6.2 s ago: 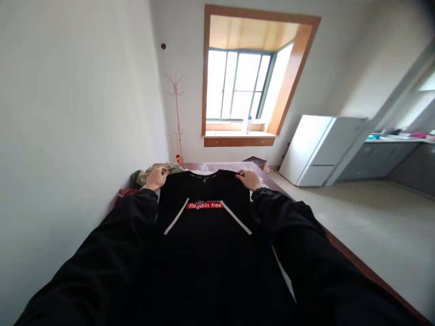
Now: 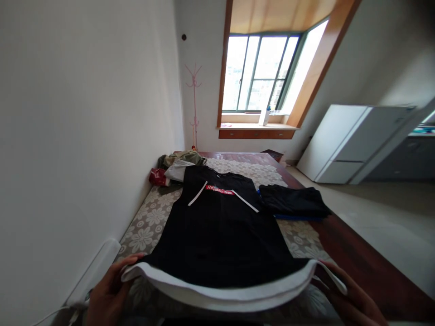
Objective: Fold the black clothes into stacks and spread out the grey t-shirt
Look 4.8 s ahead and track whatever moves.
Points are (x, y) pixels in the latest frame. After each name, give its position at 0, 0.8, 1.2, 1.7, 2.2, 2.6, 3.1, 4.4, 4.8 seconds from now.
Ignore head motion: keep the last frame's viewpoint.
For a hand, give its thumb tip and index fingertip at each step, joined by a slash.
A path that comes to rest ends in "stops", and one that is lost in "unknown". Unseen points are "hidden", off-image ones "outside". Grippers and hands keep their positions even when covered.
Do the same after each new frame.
black t-shirt with red logo: (219, 231) (223, 227) (226, 225) (219, 207) (224, 205) (222, 207) (221, 206) (217, 217) (218, 215)

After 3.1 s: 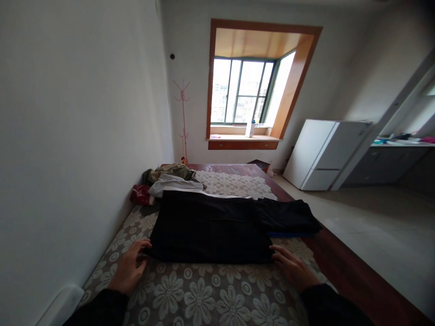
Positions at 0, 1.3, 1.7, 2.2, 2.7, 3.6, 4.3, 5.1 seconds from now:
black t-shirt with red logo: (211, 228) (207, 242) (207, 240) (206, 240) (206, 241) (207, 241) (207, 241) (204, 242)
left hand: (145, 259)/(150, 249) (155, 218)/(156, 216) (198, 235)/(201, 225) (207, 241)/(207, 223) (208, 242)/(207, 224) (200, 237)/(194, 220) (184, 230)/(182, 217) (167, 224)/(162, 215)
right hand: (278, 261)/(272, 261) (257, 217)/(254, 218) (218, 236)/(215, 223) (210, 242)/(210, 223) (209, 241)/(211, 224) (219, 240)/(229, 222) (228, 231)/(236, 217) (227, 232)/(232, 218)

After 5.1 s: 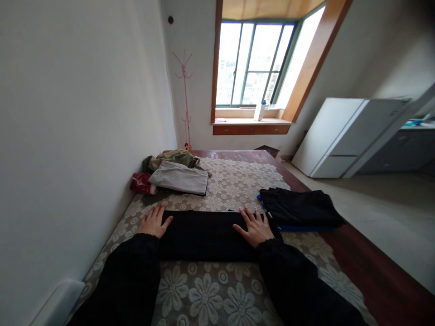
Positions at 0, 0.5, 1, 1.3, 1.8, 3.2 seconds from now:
black t-shirt with red logo: (209, 235) (206, 235) (207, 236) (206, 236) (208, 235) (231, 231)
left hand: (169, 216)/(163, 206) (158, 219)/(149, 226) (159, 222)/(151, 219) (162, 225)/(155, 222) (162, 224)/(162, 215) (201, 232)/(205, 219)
right hand: (235, 226)/(240, 210) (235, 226)/(240, 210) (235, 225)/(241, 209) (235, 225)/(241, 209) (236, 223)/(240, 207) (248, 225)/(245, 220)

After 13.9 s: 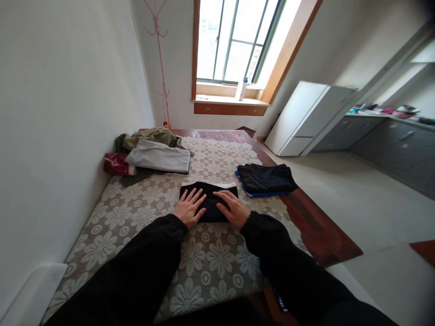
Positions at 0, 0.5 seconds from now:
left hand: (205, 211)/(207, 196) (185, 196)/(182, 190)
right hand: (218, 206)/(213, 196) (232, 200)/(239, 193)

